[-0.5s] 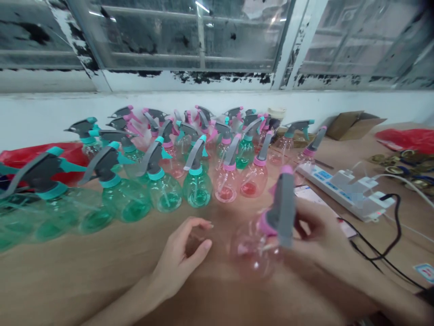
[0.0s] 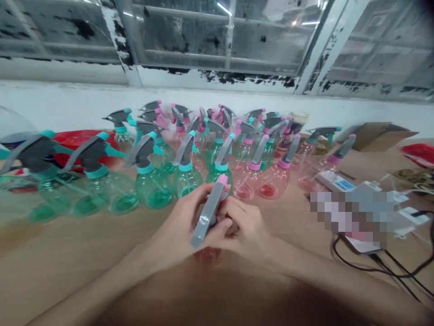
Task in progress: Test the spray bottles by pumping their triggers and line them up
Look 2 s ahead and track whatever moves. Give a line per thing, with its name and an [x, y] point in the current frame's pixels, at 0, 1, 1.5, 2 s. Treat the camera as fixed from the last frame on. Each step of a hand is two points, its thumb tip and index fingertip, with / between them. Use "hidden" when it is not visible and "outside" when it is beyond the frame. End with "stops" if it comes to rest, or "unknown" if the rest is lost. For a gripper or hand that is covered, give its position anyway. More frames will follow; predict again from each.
pink spray bottle with grey trigger head: [210, 228] [194, 227] stops
left hand: [229, 224]/[228, 198] [209, 212]/[215, 206] unknown
right hand: [205, 232]/[219, 228] [229, 240]/[224, 225] stops

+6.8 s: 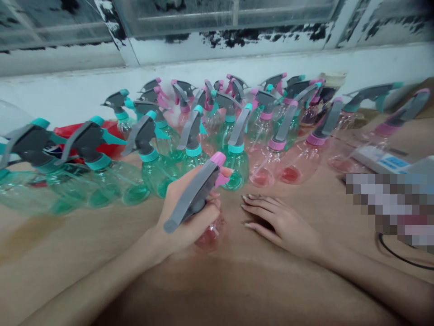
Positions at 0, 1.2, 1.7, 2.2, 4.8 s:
pink spray bottle with grey trigger head: [205, 211] [206, 215] [220, 214] [306, 242] [340, 150]
pink spray bottle with grey trigger head: [370, 143] [370, 143] [370, 143] [370, 143] [413, 166]
left hand: [215, 200]/[227, 185] [217, 202]/[228, 181] [232, 201]/[237, 180] [360, 249]/[330, 198] unknown
right hand: [250, 226]/[241, 209] [250, 226]/[242, 209] [244, 254]/[236, 205] [272, 261]/[263, 229] [418, 155]/[418, 152]

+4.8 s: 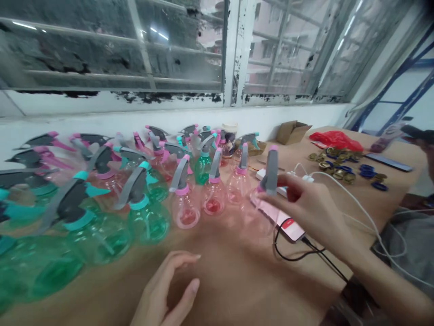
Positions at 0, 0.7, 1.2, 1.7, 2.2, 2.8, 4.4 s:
pink spray bottle with grey trigger head: [261, 201] outside outside outside outside outside outside
right hand: [259, 194]/[265, 189] outside [166, 303]/[159, 275] [165, 302]/[153, 278] [165, 301]/[152, 279] [163, 313]/[154, 281] [166, 310]/[156, 278]

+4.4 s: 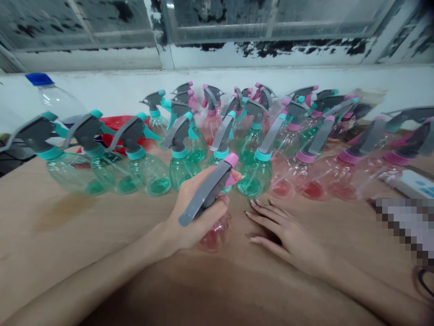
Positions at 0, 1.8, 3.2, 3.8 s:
left hand: [223, 197]/[238, 185] [219, 202]/[229, 198] [217, 203]/[237, 190] unknown

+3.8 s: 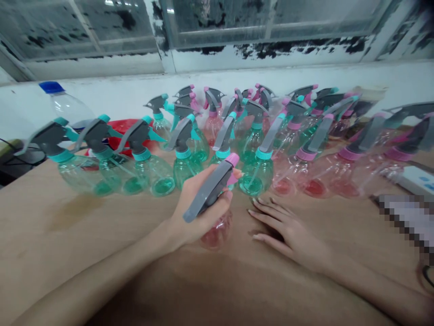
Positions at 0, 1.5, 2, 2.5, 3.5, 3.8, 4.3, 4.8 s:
pink spray bottle with grey trigger head: hidden [375, 243] outside outside [426, 154] stops
green spray bottle with grey trigger head: [73, 168] [73, 168] [73, 168] [73, 168] [73, 168] [73, 168] [76, 180] outside

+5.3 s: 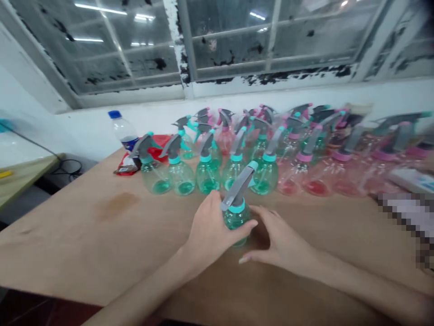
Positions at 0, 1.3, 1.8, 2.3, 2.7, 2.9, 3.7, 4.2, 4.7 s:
green spray bottle with grey trigger head: [237, 216] [259, 191] [259, 191] [257, 192] stops
left hand: [251, 221]/[231, 203] [262, 183]/[263, 183] [263, 187]/[270, 185] [260, 189]/[276, 176] [259, 190]/[276, 171] [261, 190]/[280, 172] [260, 187]/[276, 175] [259, 189]/[272, 182] [262, 188]/[276, 174]
right hand: [241, 256]/[241, 205] [279, 223]/[273, 210] [278, 225]/[270, 207] [280, 225]/[269, 210] [280, 224]/[269, 210] [280, 225]/[270, 210] [280, 224]/[269, 209] [283, 222]/[270, 211] [283, 221]/[271, 212]

